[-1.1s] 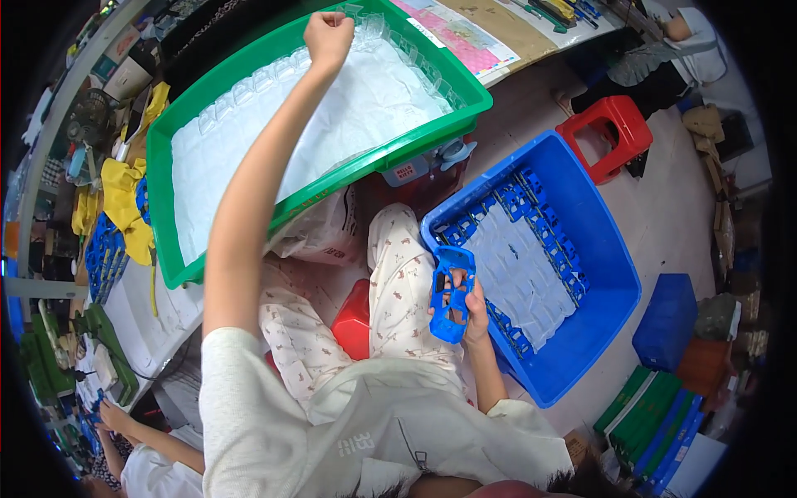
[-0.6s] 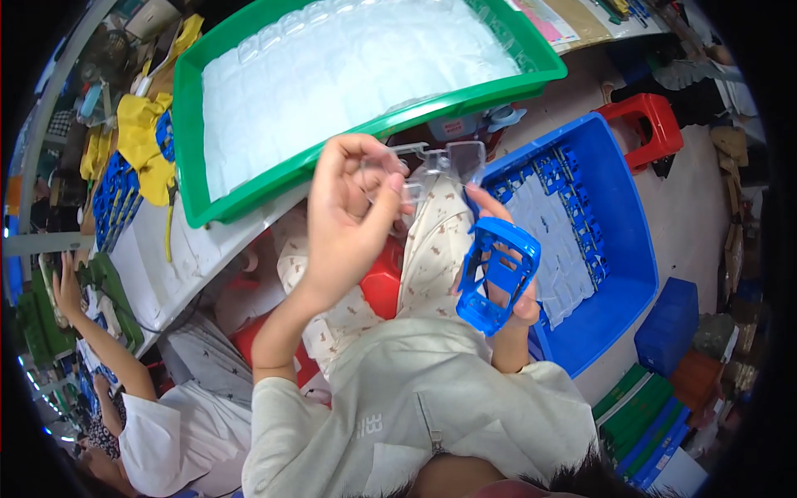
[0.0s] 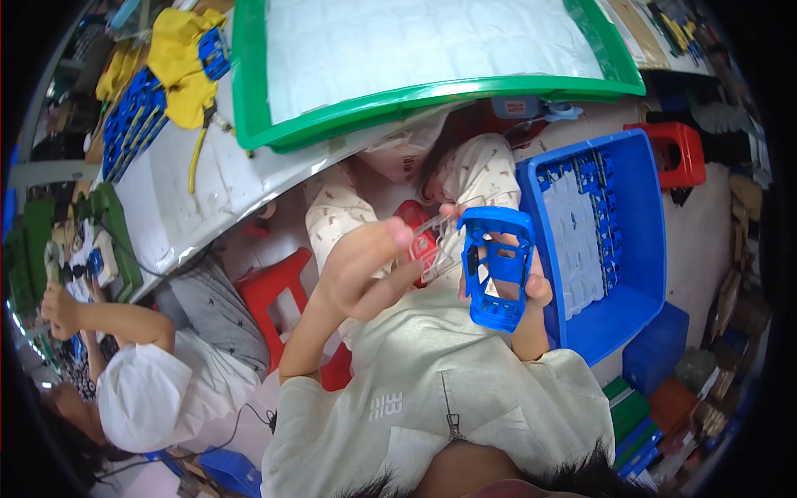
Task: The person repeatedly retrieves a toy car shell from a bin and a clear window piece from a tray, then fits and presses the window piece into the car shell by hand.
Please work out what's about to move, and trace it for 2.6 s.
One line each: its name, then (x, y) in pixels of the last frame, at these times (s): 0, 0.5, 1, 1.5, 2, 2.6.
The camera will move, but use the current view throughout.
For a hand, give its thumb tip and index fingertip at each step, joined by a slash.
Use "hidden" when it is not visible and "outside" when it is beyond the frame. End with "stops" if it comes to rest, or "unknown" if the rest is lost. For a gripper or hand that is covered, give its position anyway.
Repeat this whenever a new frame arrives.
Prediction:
blue toy car shell: (497, 268) (487, 246) (477, 248) (476, 250) (470, 235) (470, 239)
clear plastic window piece: (438, 243) (293, 201) (332, 197) (361, 196) (435, 258) (470, 246)
left hand: (403, 256)/(414, 253) (309, 224)/(312, 215) (346, 218)/(346, 213) (371, 226)/(372, 218) (418, 289)/(431, 285) (441, 293)/(462, 282)
right hand: (533, 283)/(469, 213) (520, 243)/(465, 206) (507, 241)/(457, 206) (505, 240)/(462, 209) (498, 224)/(470, 199) (504, 227)/(475, 198)

